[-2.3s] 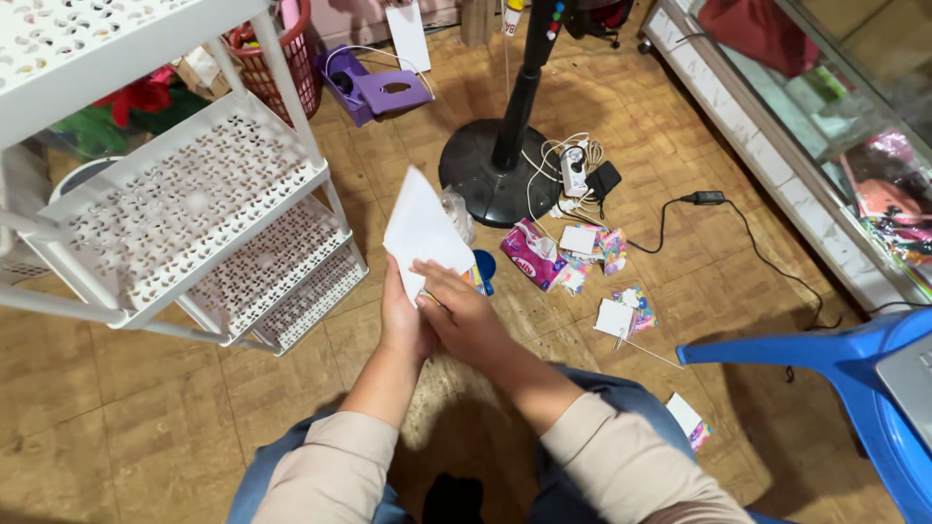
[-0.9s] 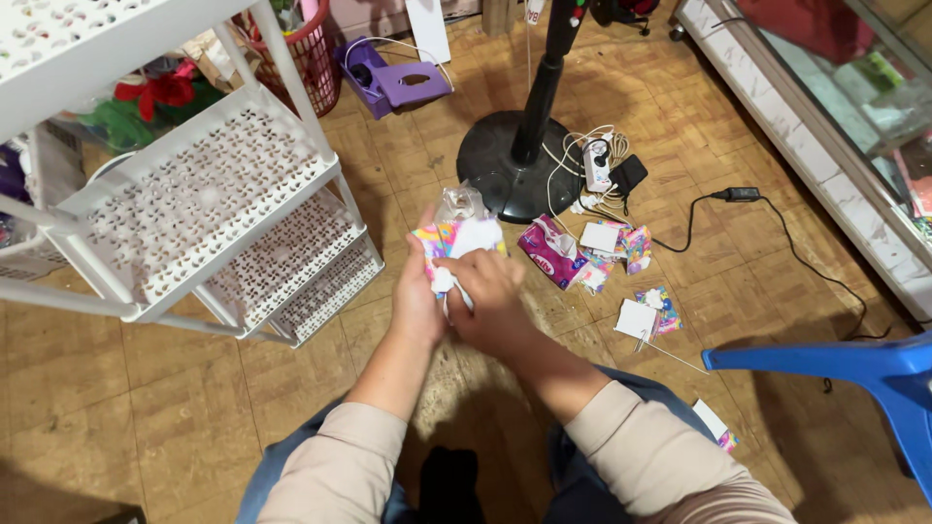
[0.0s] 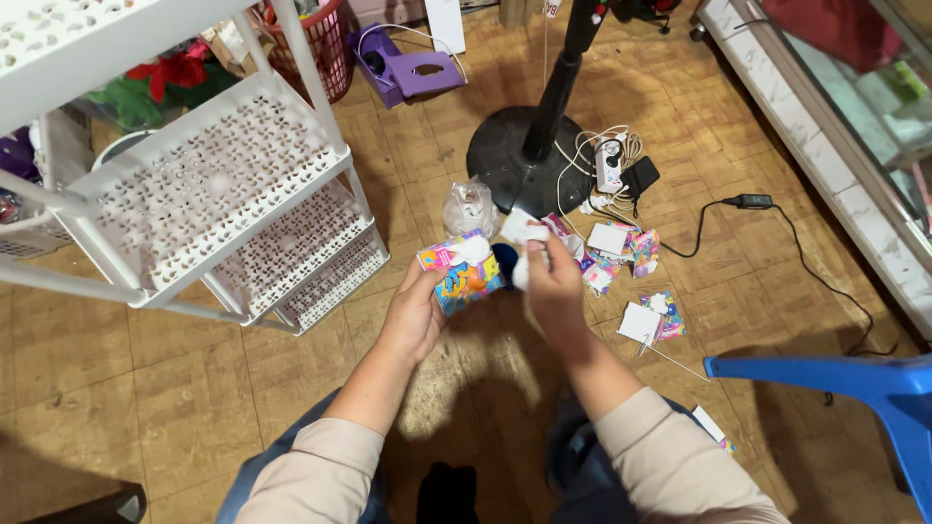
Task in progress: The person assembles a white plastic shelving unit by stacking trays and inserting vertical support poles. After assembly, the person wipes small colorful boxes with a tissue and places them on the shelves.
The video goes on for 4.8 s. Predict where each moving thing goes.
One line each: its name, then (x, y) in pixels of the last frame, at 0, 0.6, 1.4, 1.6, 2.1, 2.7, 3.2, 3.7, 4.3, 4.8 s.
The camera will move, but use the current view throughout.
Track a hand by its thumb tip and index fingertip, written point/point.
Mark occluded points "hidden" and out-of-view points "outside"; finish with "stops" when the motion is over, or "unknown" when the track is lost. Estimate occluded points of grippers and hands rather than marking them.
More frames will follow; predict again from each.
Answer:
white tissue: (524, 240) (525, 214) (469, 256) (492, 222) (467, 238) (481, 219) (415, 292) (429, 233) (408, 284) (425, 274)
colorful toy packet: (462, 271) (474, 279) (445, 276) (455, 269) (433, 262) (423, 244) (401, 252) (438, 296) (431, 259) (414, 257)
left hand: (442, 266)/(451, 243) (461, 269)/(464, 256) (442, 262)/(445, 248) (432, 257)/(435, 241) (415, 252)/(419, 230) (407, 250)/(403, 228) (390, 258)/(391, 237) (417, 274)/(443, 228) (393, 262)/(405, 202) (385, 249)/(415, 210)
right hand: (526, 242)/(521, 218) (524, 210)/(509, 216) (484, 239)/(471, 239) (507, 216)/(486, 220) (488, 223)/(470, 226) (484, 229)/(471, 229) (449, 291)/(427, 262) (443, 255)/(430, 216) (428, 302)/(412, 264) (446, 307)/(435, 288)

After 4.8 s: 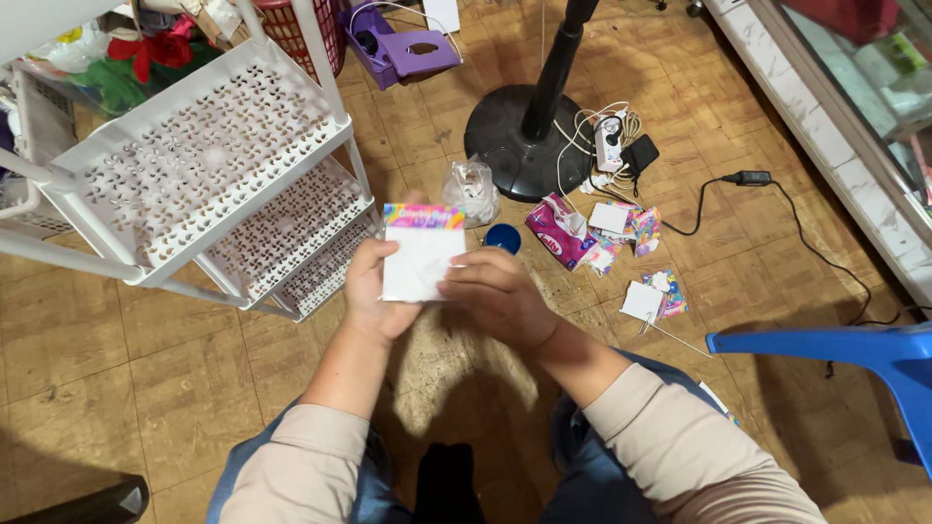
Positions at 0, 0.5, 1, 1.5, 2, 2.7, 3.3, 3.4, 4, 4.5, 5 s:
white tissue: (434, 269) (461, 251) (491, 288) (472, 222) (487, 270) (337, 143) (293, 128) (289, 126) (337, 116) (526, 174) (688, 255)
colorful toy packet: (422, 250) (421, 241) (432, 221) (421, 219) (404, 217) (212, 77) (229, 109) (228, 108) (186, 109) (186, 109) hidden
left hand: (393, 243)/(424, 202) (402, 232)/(421, 206) (405, 228)/(405, 201) (406, 231)/(410, 210) (398, 225)/(401, 203) (372, 201)/(352, 195) (368, 195)/(355, 186) (366, 195)/(356, 186) (386, 180)/(379, 170) (523, 205)/(525, 189) (625, 225)/(632, 217)
right hand: (454, 303)/(443, 284) (438, 299)/(432, 252) (483, 242)/(483, 231) (468, 254)/(454, 220) (487, 232)/(474, 213) (309, 79)/(305, 68) (280, 75)/(257, 61) (289, 83)/(263, 69) (320, 55)/(317, 52) (500, 121)/(488, 123) (693, 217)/(689, 224)

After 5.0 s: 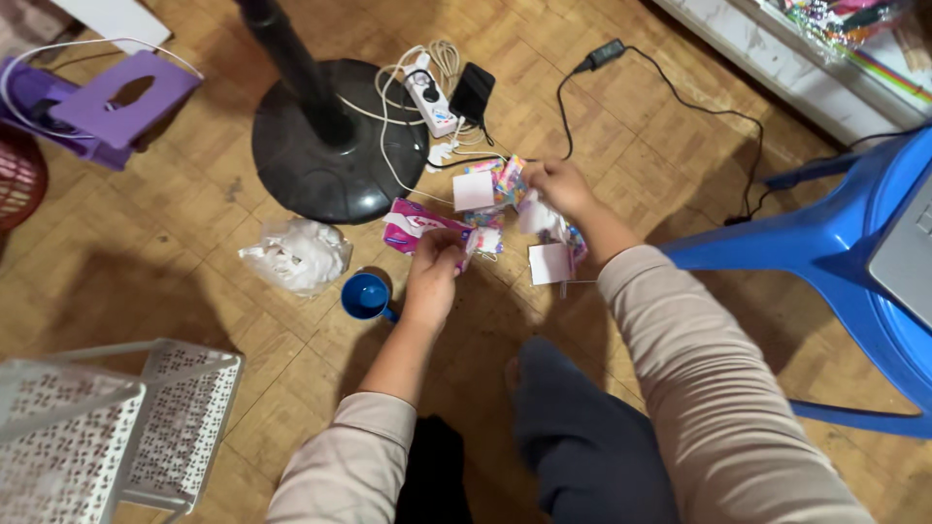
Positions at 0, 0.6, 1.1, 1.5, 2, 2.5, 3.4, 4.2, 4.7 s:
white tissue: (539, 218) (568, 282) (566, 282) (550, 278) hidden hidden (484, 286) (519, 255) (541, 236)
colorful toy packet: (558, 261) (541, 254) (537, 249) (504, 268) (497, 290) (497, 290) (443, 263) stops
pink tissue pack: (422, 229) (422, 229) (422, 229) (422, 229) (422, 245) (584, 233) (595, 243) stops
left hand: (450, 251)/(454, 236) (439, 238)/(445, 227) (429, 246)/(434, 238) (442, 293)/(446, 289) (437, 291)/(439, 290) (435, 291)/(437, 289) (432, 296)/(434, 294) (423, 296)/(427, 293) (422, 295)/(426, 293)
right hand: (526, 178)/(527, 183) (548, 246)/(557, 250) (544, 263)/(561, 243) (517, 272)/(519, 258) (461, 252)/(462, 248) (605, 217)/(611, 208) (452, 253)/(462, 249) (472, 209)/(516, 184) (483, 220)/(503, 183)

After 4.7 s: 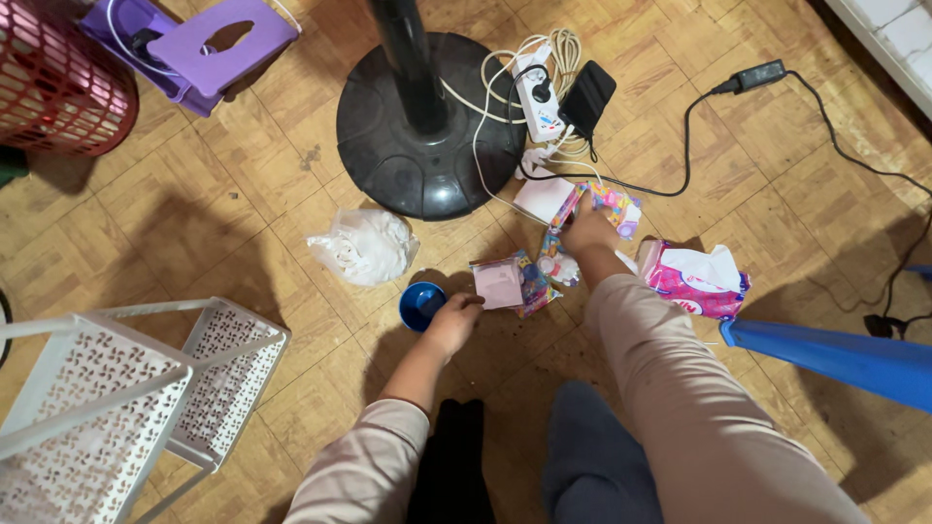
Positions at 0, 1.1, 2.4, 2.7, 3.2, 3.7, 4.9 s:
white tissue: (623, 263) (553, 336) (539, 347) (520, 380) (569, 323) (575, 314) (539, 273)
colorful toy packet: (510, 285) (510, 285) (491, 303) (450, 347) (366, 353) (338, 338) (313, 318)
colorful toy packet: (609, 211) (486, 393) (328, 411) stops
colorful toy packet: (548, 199) (548, 199) (548, 199) (548, 199) (548, 199) (548, 199) (522, 214)
colorful toy packet: (558, 259) (558, 259) (558, 259) (558, 259) (555, 269) (553, 270) (411, 360)
blue mug: (422, 306) (416, 307) (430, 287) stops
left hand: (479, 307)/(482, 302) (414, 311)/(403, 290) (430, 337)/(429, 322) (447, 348)/(437, 335) (366, 358)/(357, 356) (327, 356)/(281, 360) (356, 342)/(330, 325)
right hand: (560, 232)/(592, 193) (512, 335)/(504, 330) (504, 321)/(514, 314) (473, 361)/(467, 349) (542, 281)/(584, 259) (555, 274)/(560, 267) (521, 233)/(519, 226)

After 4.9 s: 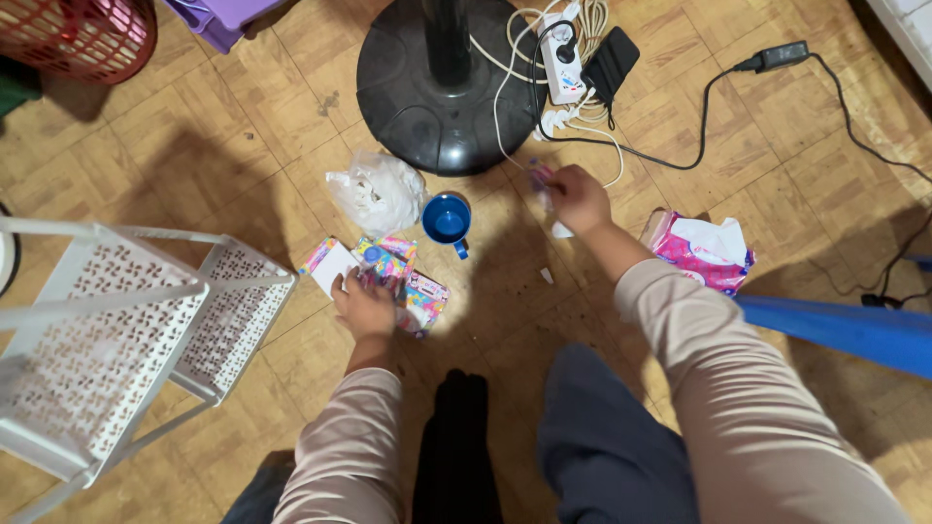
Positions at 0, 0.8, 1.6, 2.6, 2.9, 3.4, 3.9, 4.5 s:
white tissue: (562, 229) (517, 270) (393, 440) (321, 488) (339, 484) (351, 484) (348, 514) (384, 430)
colorful toy packet: (335, 268) (359, 238) stops
colorful toy packet: (543, 183) (429, 305) (413, 462) outside outside (308, 504) (355, 490) (350, 515)
left hand: (379, 287)/(355, 269) (408, 282)/(416, 273) (380, 416)/(398, 386) outside/(262, 444) outside/(276, 443) (252, 519)/(305, 417) (281, 505)/(373, 413) (293, 506)/(343, 422)
right hand: (548, 189)/(546, 183) (486, 199)/(481, 208) (401, 474)/(376, 429) outside/(317, 491) (354, 522)/(313, 485) outside/(308, 507) outside (413, 447)/(394, 406)

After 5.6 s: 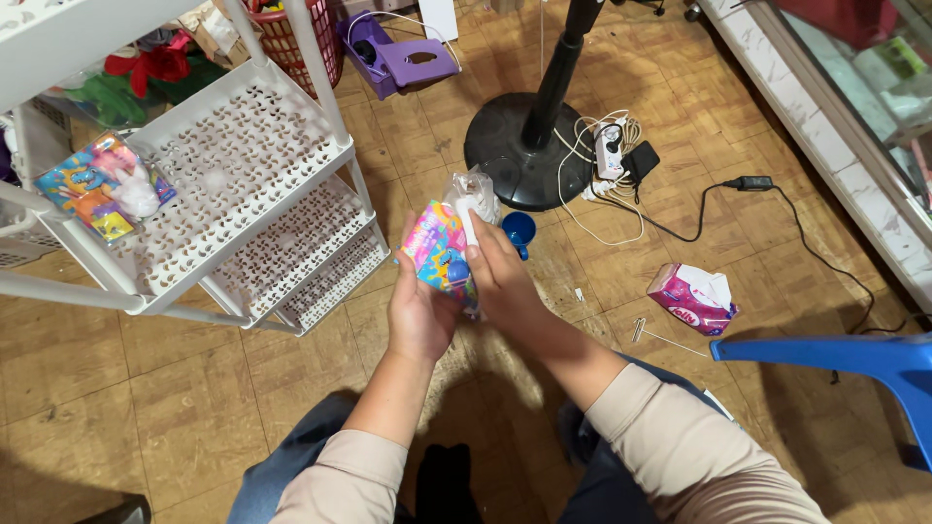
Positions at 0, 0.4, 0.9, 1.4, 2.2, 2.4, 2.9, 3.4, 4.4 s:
white tissue: (467, 226) (495, 248) (454, 255) (439, 270) (475, 259) (463, 238) (456, 253) (464, 242) (459, 276)
colorful toy packet: (441, 247) (440, 243) (414, 247) (419, 243) (440, 241) (425, 243) (424, 243) (421, 243) (477, 242)
left hand: (392, 250)/(413, 213) (392, 243)/(416, 209) (359, 249)/(378, 209) (362, 247)/(408, 207) (406, 249)/(453, 237) (376, 245)/(428, 222) (373, 253)/(422, 230) (363, 247)/(408, 218) (464, 288)/(472, 261)
right hand: (470, 251)/(469, 214) (511, 218)/(499, 213) (439, 303)/(439, 252) (459, 299)/(427, 275) (450, 301)/(430, 276) (465, 284)/(445, 258) (442, 308)/(431, 296) (480, 256)/(475, 239) (460, 276)/(454, 261)

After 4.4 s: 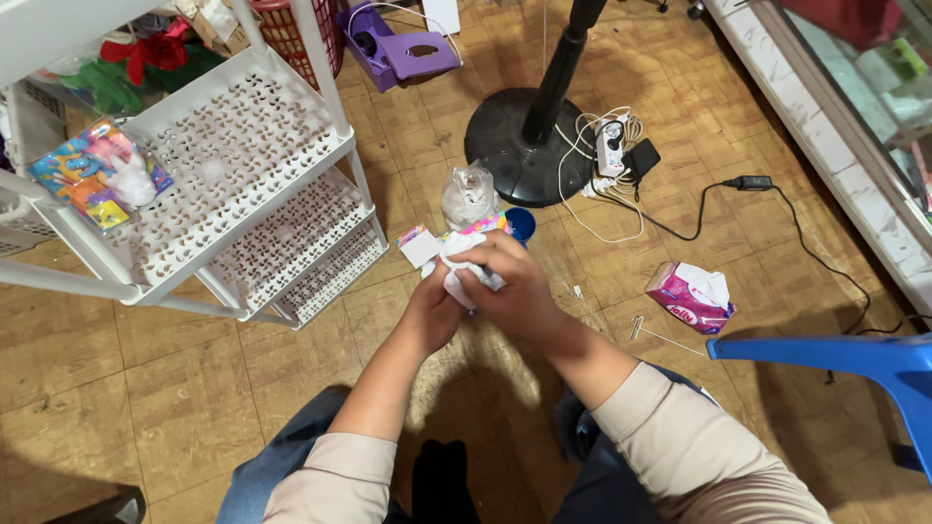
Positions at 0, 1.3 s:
white tissue: (463, 269) (512, 219)
colorful toy packet: (481, 236) (462, 240)
left hand: (467, 282)/(476, 255) (431, 259)/(410, 216)
right hand: (464, 270)/(458, 254) (494, 226)/(494, 226)

